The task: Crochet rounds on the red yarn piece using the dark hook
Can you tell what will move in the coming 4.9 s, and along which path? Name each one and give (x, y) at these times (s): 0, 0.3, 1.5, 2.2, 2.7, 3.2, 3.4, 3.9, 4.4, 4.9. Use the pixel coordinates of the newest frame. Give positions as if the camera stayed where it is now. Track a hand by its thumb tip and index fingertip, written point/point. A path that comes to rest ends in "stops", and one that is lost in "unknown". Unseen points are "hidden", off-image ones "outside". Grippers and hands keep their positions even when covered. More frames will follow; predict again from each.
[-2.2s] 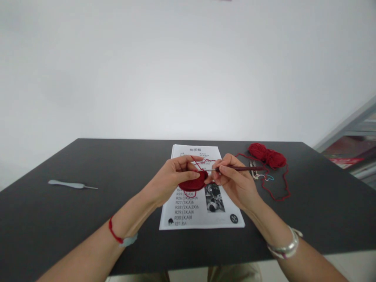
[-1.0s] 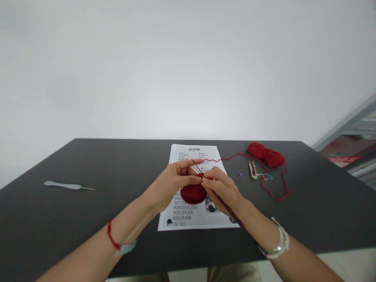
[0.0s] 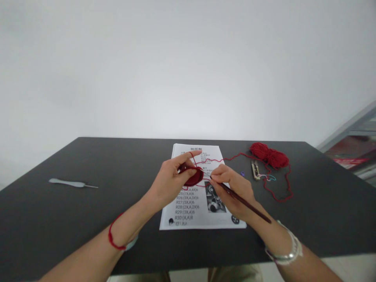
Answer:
round red crochet piece: (193, 177) (192, 175) (196, 186) (196, 185) (197, 190) (188, 184) (185, 188) (182, 194) (194, 183) (193, 183)
dark red-brown crochet hook: (239, 198) (243, 183) (238, 178) (234, 173) (224, 204) (240, 174) (239, 173) (236, 174) (229, 168) (242, 178)
left hand: (196, 170)/(203, 155) (195, 170)/(202, 155) (205, 174)/(205, 155) (205, 173)/(203, 153) (208, 177)/(207, 158) (198, 174)/(201, 158) (197, 178)/(203, 163) (195, 185)/(205, 171) (206, 175)/(205, 160) (204, 175)/(202, 157)
right hand: (212, 183)/(212, 188) (216, 175)/(219, 179) (216, 170)/(218, 172) (214, 170)/(216, 170) (208, 182)/(205, 187) (215, 171)/(219, 173) (216, 175)/(221, 173) (218, 179)/(223, 178) (215, 165)/(220, 170) (216, 172)/(222, 177)

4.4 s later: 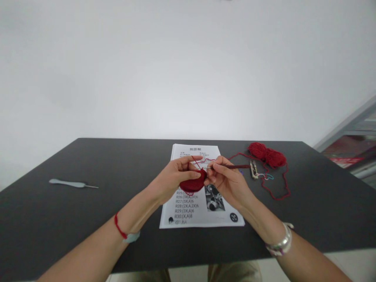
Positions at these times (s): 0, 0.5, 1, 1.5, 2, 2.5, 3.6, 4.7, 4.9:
dark red-brown crochet hook: (226, 167) (239, 176) (227, 197) (215, 199) (234, 178) (233, 169) (235, 171) (238, 173) (241, 179)
left hand: (204, 175)/(204, 160) (203, 174)/(200, 157) (203, 173)/(200, 158) (203, 172)/(200, 157) (195, 169)/(198, 151) (198, 170)/(199, 151) (196, 177)/(202, 159) (203, 177)/(203, 159) (203, 175)/(202, 157)
right hand: (213, 165)/(218, 170) (215, 171)/(220, 176) (206, 180)/(205, 184) (204, 180)/(199, 186) (209, 172)/(212, 177) (214, 167)/(220, 172) (214, 171)/(219, 172) (215, 171)/(221, 175) (213, 173)/(220, 176)

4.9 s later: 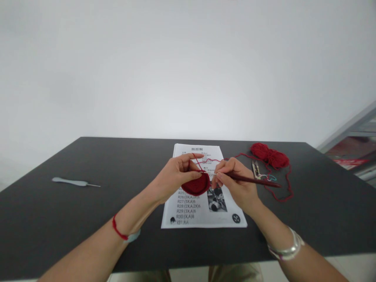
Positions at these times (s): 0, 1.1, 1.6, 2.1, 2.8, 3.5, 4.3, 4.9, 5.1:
round red crochet piece: (196, 184) (196, 187) (196, 176) (195, 176) (197, 188) (187, 190) (198, 182) stops
dark red-brown crochet hook: (246, 179) (220, 207) (238, 172) (242, 179) (224, 202) (243, 175) (237, 169) (246, 181) (241, 192)
left hand: (205, 175)/(205, 157) (208, 174)/(207, 162) (199, 169)/(202, 149) (198, 169)/(201, 151) (208, 176)/(207, 158) (199, 181)/(208, 165) (207, 176)/(207, 160) stops
right hand: (217, 173)/(224, 177) (207, 182)/(202, 188) (216, 169)/(220, 174) (215, 173)/(220, 177) (207, 183)/(205, 188) (218, 177)/(223, 177) (218, 168)/(223, 172) (216, 173)/(221, 177) (212, 178)/(214, 183)

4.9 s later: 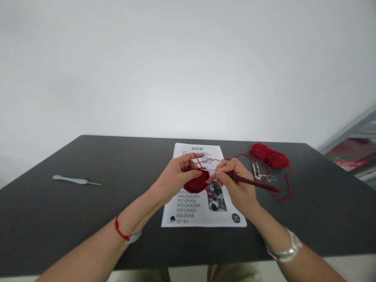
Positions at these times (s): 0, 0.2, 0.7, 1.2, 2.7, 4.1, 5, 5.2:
dark red-brown crochet hook: (246, 181) (241, 192) (220, 206) (241, 174) (220, 207) (235, 171) (246, 180) (242, 189)
right hand: (217, 173)/(222, 177) (212, 177)/(215, 182) (209, 181)/(203, 187) (216, 170)/(221, 174) (207, 183)/(205, 189) (217, 167)/(221, 170) (217, 173)/(222, 177) (214, 176)/(216, 181)

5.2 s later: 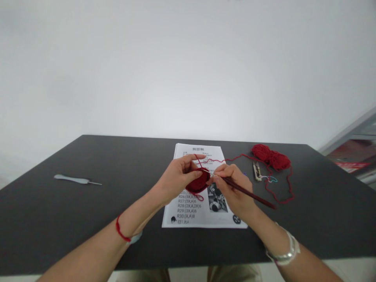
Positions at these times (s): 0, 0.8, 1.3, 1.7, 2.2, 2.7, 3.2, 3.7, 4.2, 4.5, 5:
round red crochet piece: (198, 182) (199, 183) (199, 177) (201, 182) (200, 189) (191, 187) (196, 184) (200, 181) (200, 180) (201, 178) (201, 186)
dark red-brown crochet hook: (243, 190) (223, 204) (242, 186) (236, 170) (234, 198) (244, 175) (232, 168) (238, 169) (247, 179) (244, 192) (224, 202)
right hand: (215, 177)/(217, 182) (209, 183)/(205, 190) (215, 175)/(219, 179) (217, 168)/(222, 172) (210, 181)/(209, 185) (221, 175)/(226, 174) (221, 168)/(226, 171) (220, 165)/(226, 171) (219, 170)/(224, 175) (215, 176)/(217, 180) (208, 184)/(202, 190)

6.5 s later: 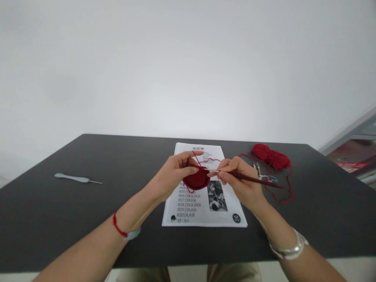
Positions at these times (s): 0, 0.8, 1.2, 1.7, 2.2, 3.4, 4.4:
round red crochet piece: (197, 179) (201, 184) (195, 189) (194, 188) (200, 184) (199, 184) (197, 175)
dark red-brown crochet hook: (247, 178) (241, 175) (243, 173) (237, 169) (241, 168) (228, 202) (238, 195)
left hand: (201, 171)/(204, 154) (206, 174)/(208, 158) (202, 177)/(209, 164) (203, 181)/(211, 169) (206, 175)/(209, 160) (211, 172)/(208, 157) (199, 168)/(204, 151)
right hand: (218, 174)/(224, 177) (216, 171)/(221, 174) (221, 174)/(227, 173) (224, 172)/(229, 173) (223, 167)/(229, 171) (209, 183)/(205, 187) (213, 178)/(215, 182)

